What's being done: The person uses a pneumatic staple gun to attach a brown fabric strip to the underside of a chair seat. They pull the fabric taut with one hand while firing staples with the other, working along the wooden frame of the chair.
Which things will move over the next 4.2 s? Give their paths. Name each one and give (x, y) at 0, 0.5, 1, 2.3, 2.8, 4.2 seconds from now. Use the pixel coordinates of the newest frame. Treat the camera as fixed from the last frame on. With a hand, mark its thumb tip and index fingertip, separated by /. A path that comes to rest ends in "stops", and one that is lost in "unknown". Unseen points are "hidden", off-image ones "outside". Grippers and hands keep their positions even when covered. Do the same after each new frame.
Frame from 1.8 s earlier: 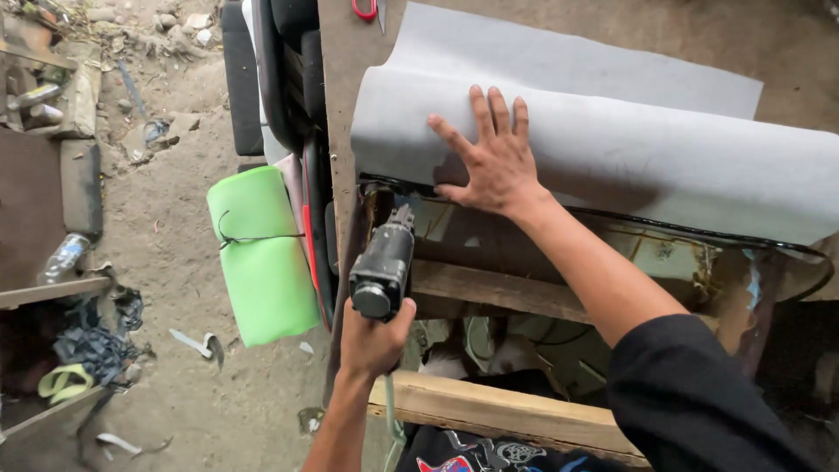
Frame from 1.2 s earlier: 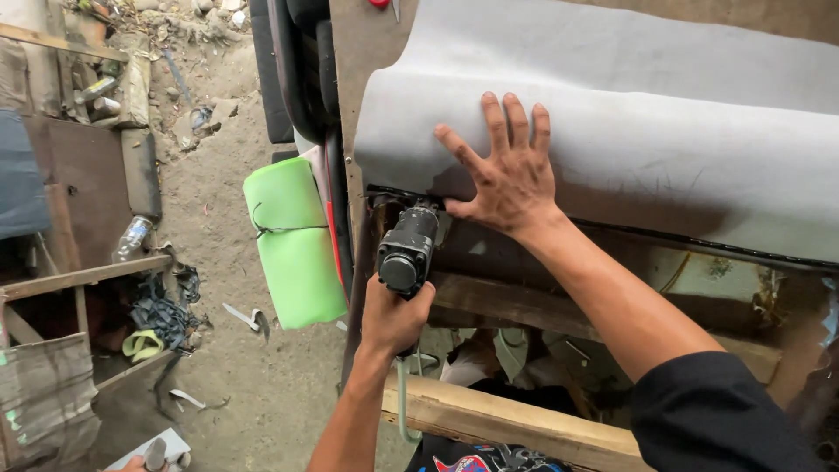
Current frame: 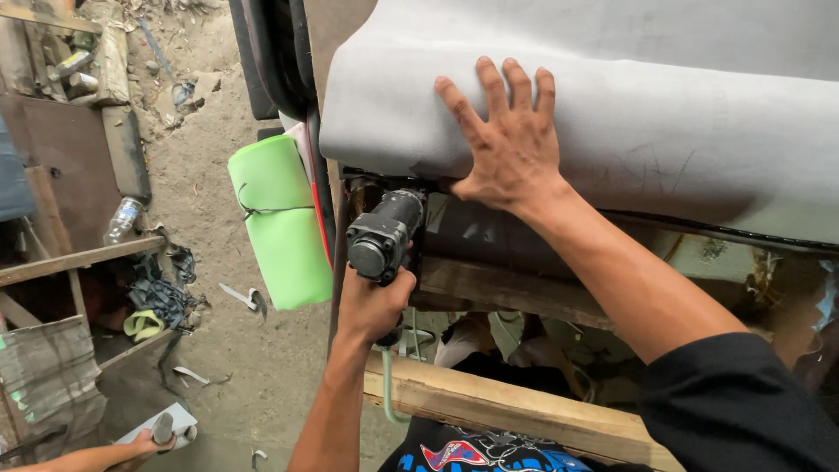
black pneumatic staple gun: (383, 237) (397, 235) (409, 233) (429, 232) (424, 238) (448, 237)
gray-backed upholstery fabric sheet: (583, 118) (600, 116) (610, 112) (617, 113) (616, 116) (624, 111)
left hand: (405, 273)/(409, 264) (413, 270)/(409, 271) (420, 278)/(409, 284) (442, 276)/(428, 284) (440, 280)/(451, 262) (463, 281)/(460, 282)
right hand: (456, 189)/(442, 81) (448, 170)/(450, 71) (450, 144)/(467, 55) stops

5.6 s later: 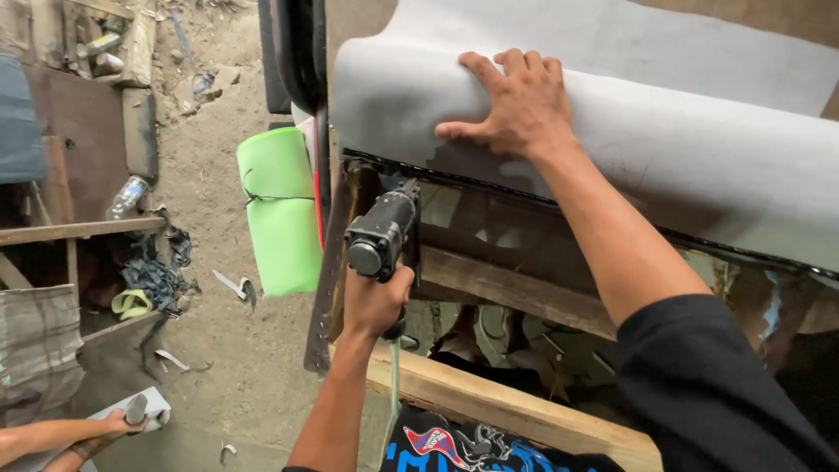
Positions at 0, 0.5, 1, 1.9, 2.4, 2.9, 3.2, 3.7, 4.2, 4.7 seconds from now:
black pneumatic staple gun: (381, 236) (370, 220) (360, 207) (353, 199) (332, 199) (342, 194) (364, 221) (412, 220) (421, 217) (444, 220)
gray-backed upholstery fabric sheet: (590, 125) (569, 116) (560, 116) (561, 114) (558, 114) (563, 118) (578, 118) stops
left hand: (404, 275)/(401, 283) (383, 257)/(375, 263) (375, 242)/(369, 243) (366, 235)/(376, 224) (348, 239)/(346, 237) (356, 231)/(364, 223) (387, 261)/(397, 238) (422, 263)/(413, 266) (430, 260)/(416, 267) (447, 267)/(435, 271)
right hand: (437, 130)/(466, 60) (393, 132)/(426, 50) (393, 128)/(430, 56) stops

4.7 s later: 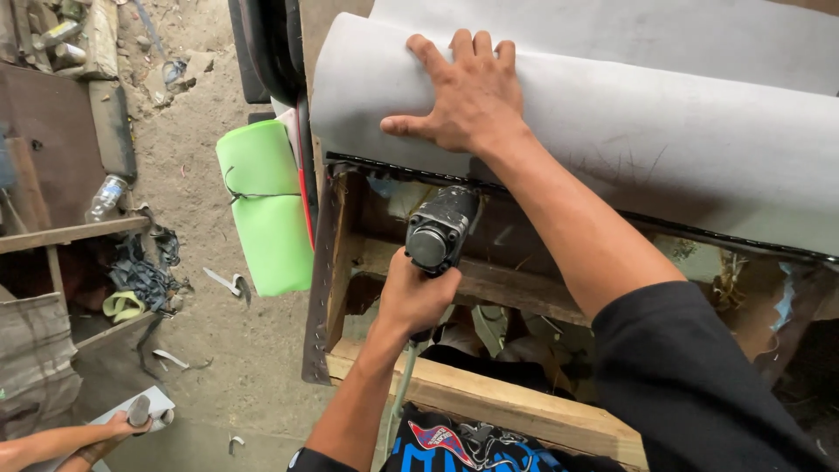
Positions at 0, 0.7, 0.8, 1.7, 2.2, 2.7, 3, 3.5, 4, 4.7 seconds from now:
black pneumatic staple gun: (440, 228) (393, 308) (379, 326) (313, 284) (283, 207) (253, 205) (264, 195) (275, 181) stops
gray-backed upholstery fabric sheet: (577, 108) (584, 115) (581, 121) (568, 108) (565, 98) (539, 93) (521, 98) stops
long dark piping strip: (603, 212) (603, 212) (603, 212) (563, 209) (569, 207) (554, 203) (531, 196) (534, 192) (527, 189) (526, 189)
left hand: (446, 277)/(433, 284) (414, 351)/(417, 351) (399, 365)/(392, 373) (329, 323)/(321, 334) (309, 254)/(321, 243) (281, 254)/(277, 271) (286, 241)/(298, 233) (293, 232)/(301, 230) (298, 224)/(304, 216) (295, 229)/(307, 217)
right hand: (379, 125)/(416, 46) (381, 129)/(414, 48) (383, 133)/(413, 45) (486, 189)/(487, 87) (484, 186)/(493, 73) (396, 171)/(384, 75) (332, 160)/(297, 86) (334, 158)/(303, 86) (352, 151)/(300, 84) (349, 150)/(298, 83)

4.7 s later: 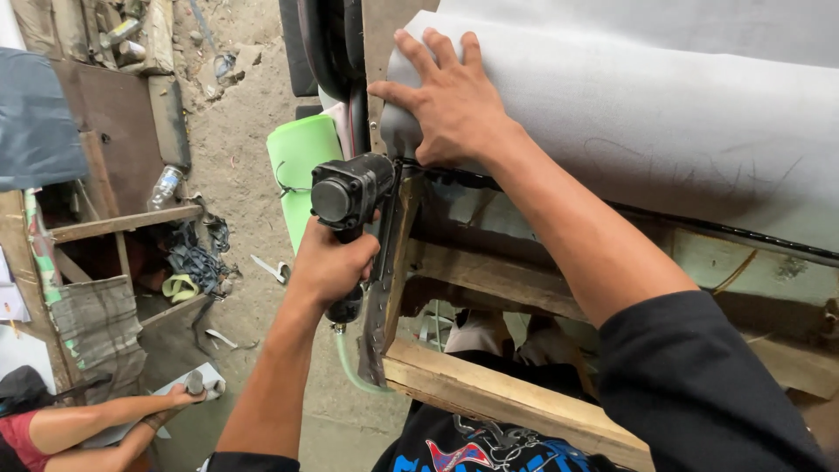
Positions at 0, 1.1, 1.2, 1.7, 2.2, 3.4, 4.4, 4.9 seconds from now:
black pneumatic staple gun: (349, 194) (328, 213) (334, 211) (326, 235) (368, 203) (379, 336) (354, 342) (366, 259)
gray-backed upholstery fabric sheet: (616, 105) (623, 108) (625, 107) (629, 101) (648, 102) (683, 115) stops
long dark piping strip: (636, 212) (633, 224) (633, 224) (633, 224) (633, 224) (678, 255) (626, 283) (691, 247)
left hand: (370, 242)/(381, 230) (355, 262)/(367, 244) (359, 261)/(371, 243) (353, 281)/(351, 299) (386, 258)/(380, 268) (397, 383)/(392, 406) (373, 383)/(365, 407) (397, 307)/(397, 339)
right hand: (422, 159)/(373, 89) (394, 152)/(374, 92) (394, 156)/(374, 93) (394, 165)/(375, 85) (402, 115)/(383, 49) (441, 177)/(444, 189) (403, 260)/(408, 256) (475, 178)/(475, 196)

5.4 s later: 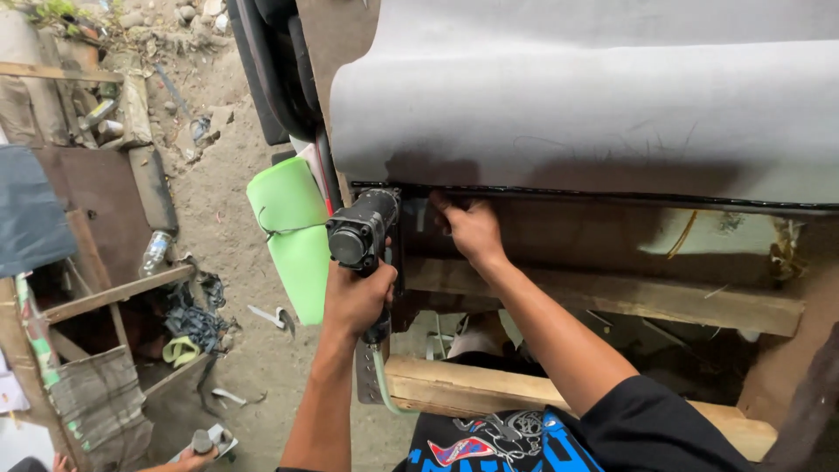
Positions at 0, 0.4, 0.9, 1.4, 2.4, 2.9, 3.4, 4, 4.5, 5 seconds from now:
black pneumatic staple gun: (363, 231) (361, 233) (369, 233) (370, 237) (387, 231) (393, 234) (393, 239) (412, 236) stops
gray-backed upholstery fabric sheet: (583, 94) (583, 94) (583, 94) (588, 101) (595, 104) (597, 105) (600, 106) (608, 108) stops
left hand: (390, 274)/(402, 281) (393, 275)/(408, 279) (395, 274)/(401, 256) (397, 277)/(407, 255) (410, 274)/(418, 257) (417, 276)/(428, 256) (418, 280)/(429, 261) (436, 280)/(446, 258) (432, 280)/(444, 255) (433, 286)/(443, 268)
right hand: (434, 195)/(437, 215) (431, 196)/(434, 219) (441, 207)/(444, 225) (529, 117)/(574, 51) stops

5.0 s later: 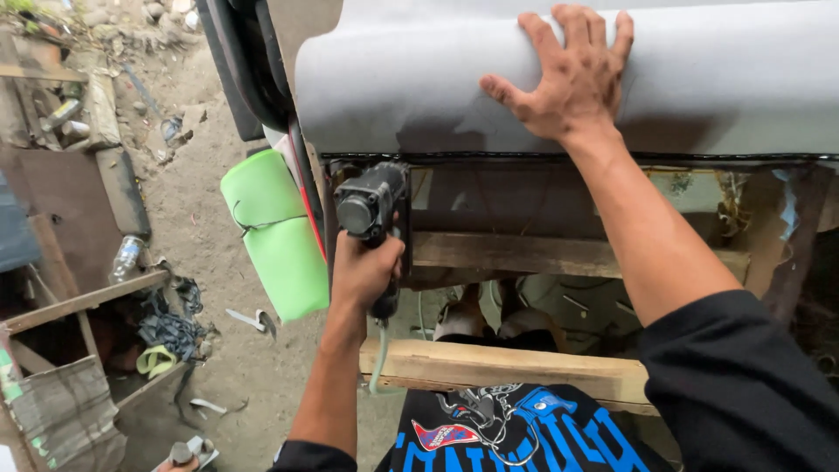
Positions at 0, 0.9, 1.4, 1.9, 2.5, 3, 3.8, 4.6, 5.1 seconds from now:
black pneumatic staple gun: (371, 202) (408, 367) (413, 378) (400, 358) (602, 376) (694, 347) outside outside outside
long dark piping strip: (566, 157) (566, 157) (566, 157) (566, 157) (585, 155) (572, 156) (582, 164) (594, 161) (595, 163)
left hand: (396, 248)/(406, 230) (417, 409)/(408, 416) (422, 415)/(407, 423) (425, 379)/(416, 396) (633, 398)/(634, 428) (742, 378)/(721, 375) outside outside outside
right hand: (483, 78)/(523, 16) (536, 242)/(554, 199) (630, 401)/(637, 386) (810, 324)/(833, 311) outside/(831, 153) (819, 154)/outside (836, 179)/(834, 175) outside outside

